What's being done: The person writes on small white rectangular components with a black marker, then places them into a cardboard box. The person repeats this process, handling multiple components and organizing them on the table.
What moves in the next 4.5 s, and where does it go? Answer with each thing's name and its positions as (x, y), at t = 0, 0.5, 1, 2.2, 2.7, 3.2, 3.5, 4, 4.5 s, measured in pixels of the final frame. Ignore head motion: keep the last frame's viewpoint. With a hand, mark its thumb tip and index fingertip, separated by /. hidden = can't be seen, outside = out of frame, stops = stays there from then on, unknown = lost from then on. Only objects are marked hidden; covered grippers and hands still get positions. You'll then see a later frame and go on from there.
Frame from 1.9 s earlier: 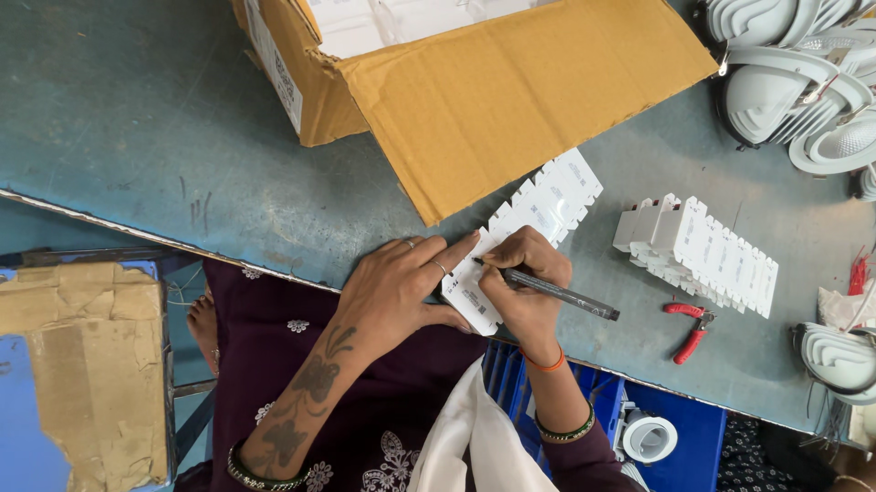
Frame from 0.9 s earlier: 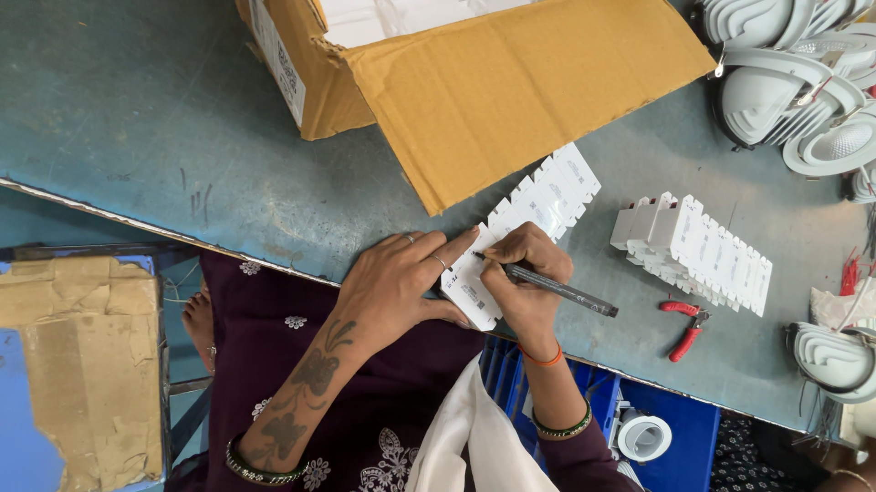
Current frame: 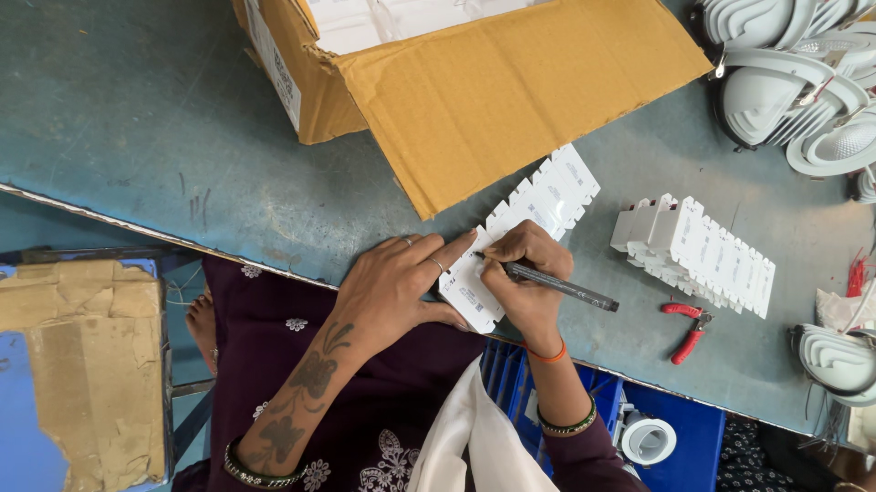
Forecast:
black marker: (553, 282) (553, 280) (555, 280) (580, 255) stops
left hand: (461, 331)/(469, 234) (461, 331)/(470, 233) (462, 331)/(470, 234) (512, 209)/(499, 205) (509, 205)/(493, 204) (507, 206)/(493, 210) stops
right hand: (493, 261)/(503, 265) (493, 257)/(500, 258) (496, 255)/(503, 256) (527, 238)/(528, 235) (522, 233)/(526, 232) stops

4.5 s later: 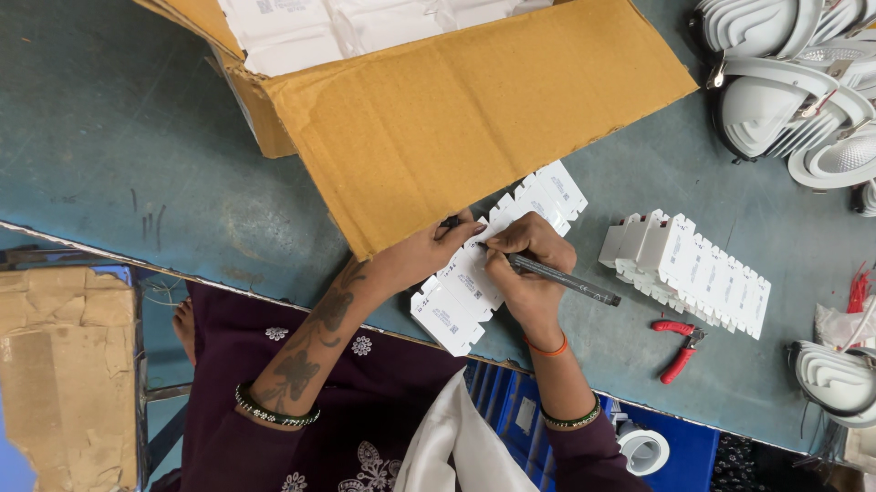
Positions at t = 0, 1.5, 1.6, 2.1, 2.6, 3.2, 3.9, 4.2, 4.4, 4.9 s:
black marker: (553, 275) (553, 275) (563, 274) (583, 247) stops
left hand: (479, 226)/(466, 230) (478, 230)/(461, 229) (475, 230)/(458, 229) (497, 205)/(482, 205) (502, 195)/(477, 195) (499, 196)/(472, 203) stops
right hand: (496, 251)/(503, 254) (499, 251)/(503, 254) (507, 253)/(510, 256) (528, 230)/(527, 230) (518, 228)/(521, 227) (519, 228)/(521, 227) (523, 226)/(523, 226) stops

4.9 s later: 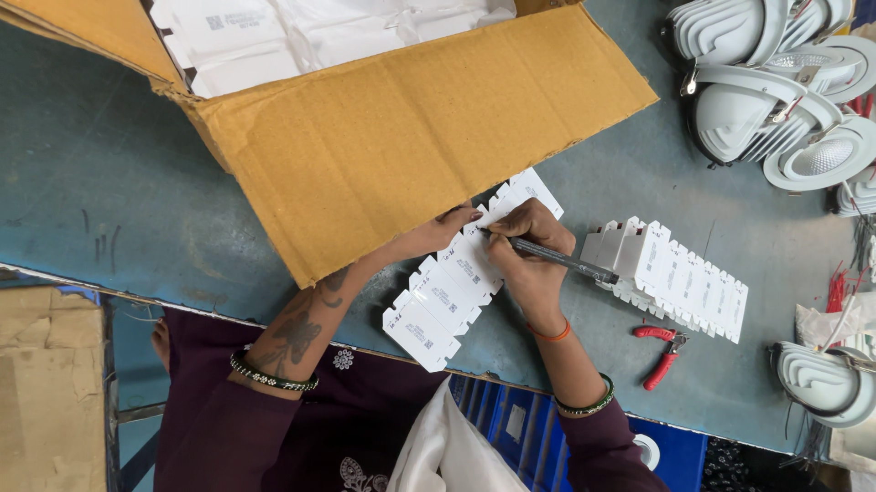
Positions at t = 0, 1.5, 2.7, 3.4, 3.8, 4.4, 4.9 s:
black marker: (552, 256) (566, 236) (568, 235) (580, 233) (570, 230) stops
left hand: (472, 205)/(440, 214) (471, 211)/(485, 203) (473, 213)/(485, 203) (466, 213)/(480, 204) (470, 213)/(482, 204) (470, 219)/(476, 209) (463, 220)/(471, 205)
right hand: (499, 235)/(500, 235) (515, 220)/(514, 217) (519, 214)/(518, 214) (533, 212)/(529, 209) (518, 211)/(517, 209) stops

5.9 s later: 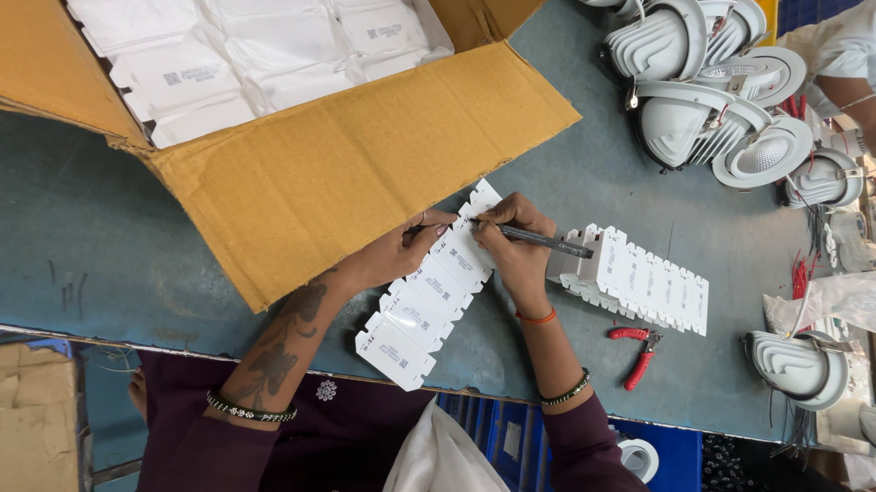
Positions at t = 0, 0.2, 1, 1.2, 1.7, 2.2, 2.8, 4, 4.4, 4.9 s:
black marker: (534, 238) (533, 237) (538, 226) (535, 226) (534, 227) (538, 228) (540, 225) (540, 226) (541, 224) (548, 227)
left hand: (440, 231)/(450, 221) (439, 230)/(449, 220) (436, 210)/(461, 186) (441, 210)/(473, 191) (437, 213)/(470, 192) (436, 212)/(469, 193) (439, 211)/(471, 192) (441, 211)/(472, 193) (439, 214)/(471, 193) (439, 207)/(461, 186)
right hand: (484, 222)/(486, 223) (484, 222)/(487, 223) (502, 206)/(498, 201) (501, 208)/(496, 204) (498, 213)/(496, 211) (501, 212)/(498, 211) (506, 209)/(500, 208) (507, 205)/(503, 205) (508, 205)/(503, 205) (515, 206)/(511, 208)

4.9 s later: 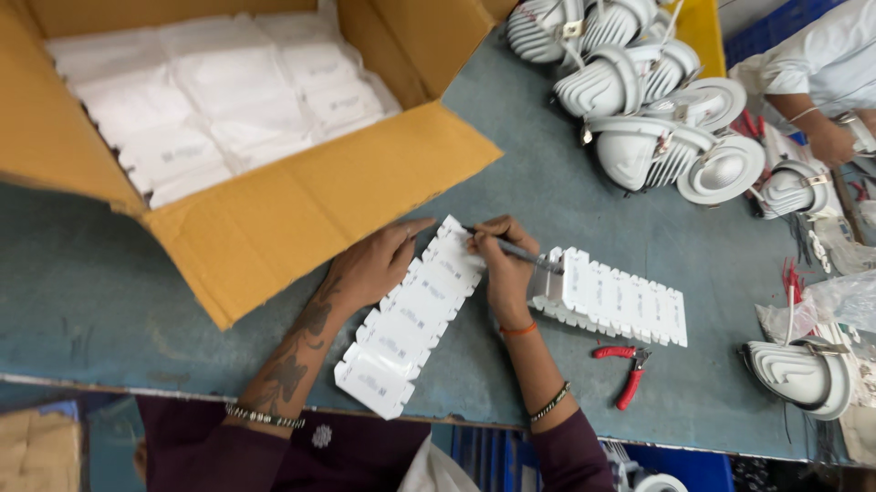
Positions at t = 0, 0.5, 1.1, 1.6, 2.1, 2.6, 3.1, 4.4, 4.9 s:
black marker: (513, 250) (504, 257) (491, 263) (482, 263) (465, 262) (470, 262) (484, 255) (453, 245) (454, 258)
left hand: (409, 240)/(429, 220) (394, 243)/(417, 216) (391, 240)/(397, 215) (406, 239)/(411, 216) (407, 248)/(413, 226) (408, 250)/(424, 228) (415, 248)/(421, 224) (402, 255)/(412, 232) (401, 261)/(411, 242)
right hand: (481, 233)/(477, 236) (473, 237)/(472, 233) (463, 256)/(457, 243) (458, 259)/(455, 243) (443, 262)/(444, 251) (445, 259)/(445, 252) (464, 252)/(470, 243) (454, 246)/(458, 243) (457, 244)/(461, 268)

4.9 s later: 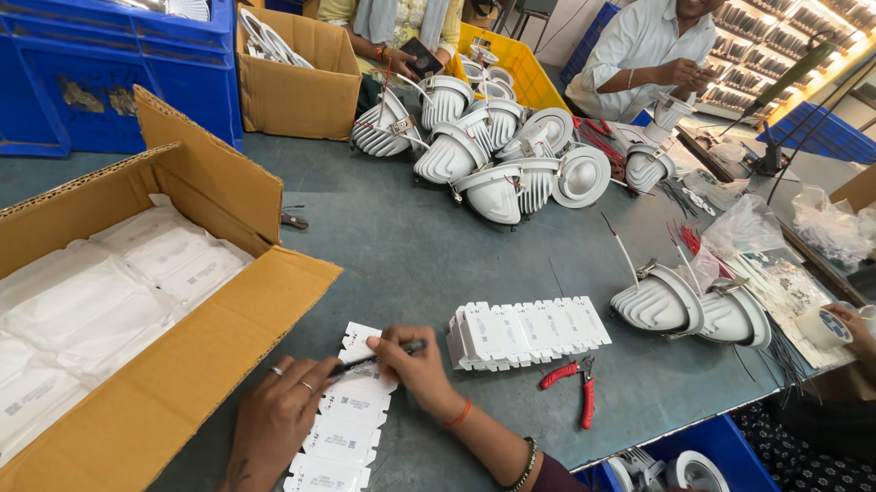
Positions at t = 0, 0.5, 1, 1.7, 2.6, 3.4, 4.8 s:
black marker: (378, 357) (369, 349) (371, 348) (278, 347) hidden hidden hidden
left hand: (327, 383)/(331, 360) (323, 377)/(326, 356) (325, 376)/(326, 356) (256, 386)/(240, 372) (210, 476)/(170, 454) outside outside
right hand: (373, 344)/(387, 363) (379, 346)/(372, 345) (374, 345)/(367, 343) (387, 331)/(378, 320) (372, 324)/(376, 295) (372, 326)/(375, 298) (377, 339)/(369, 325)

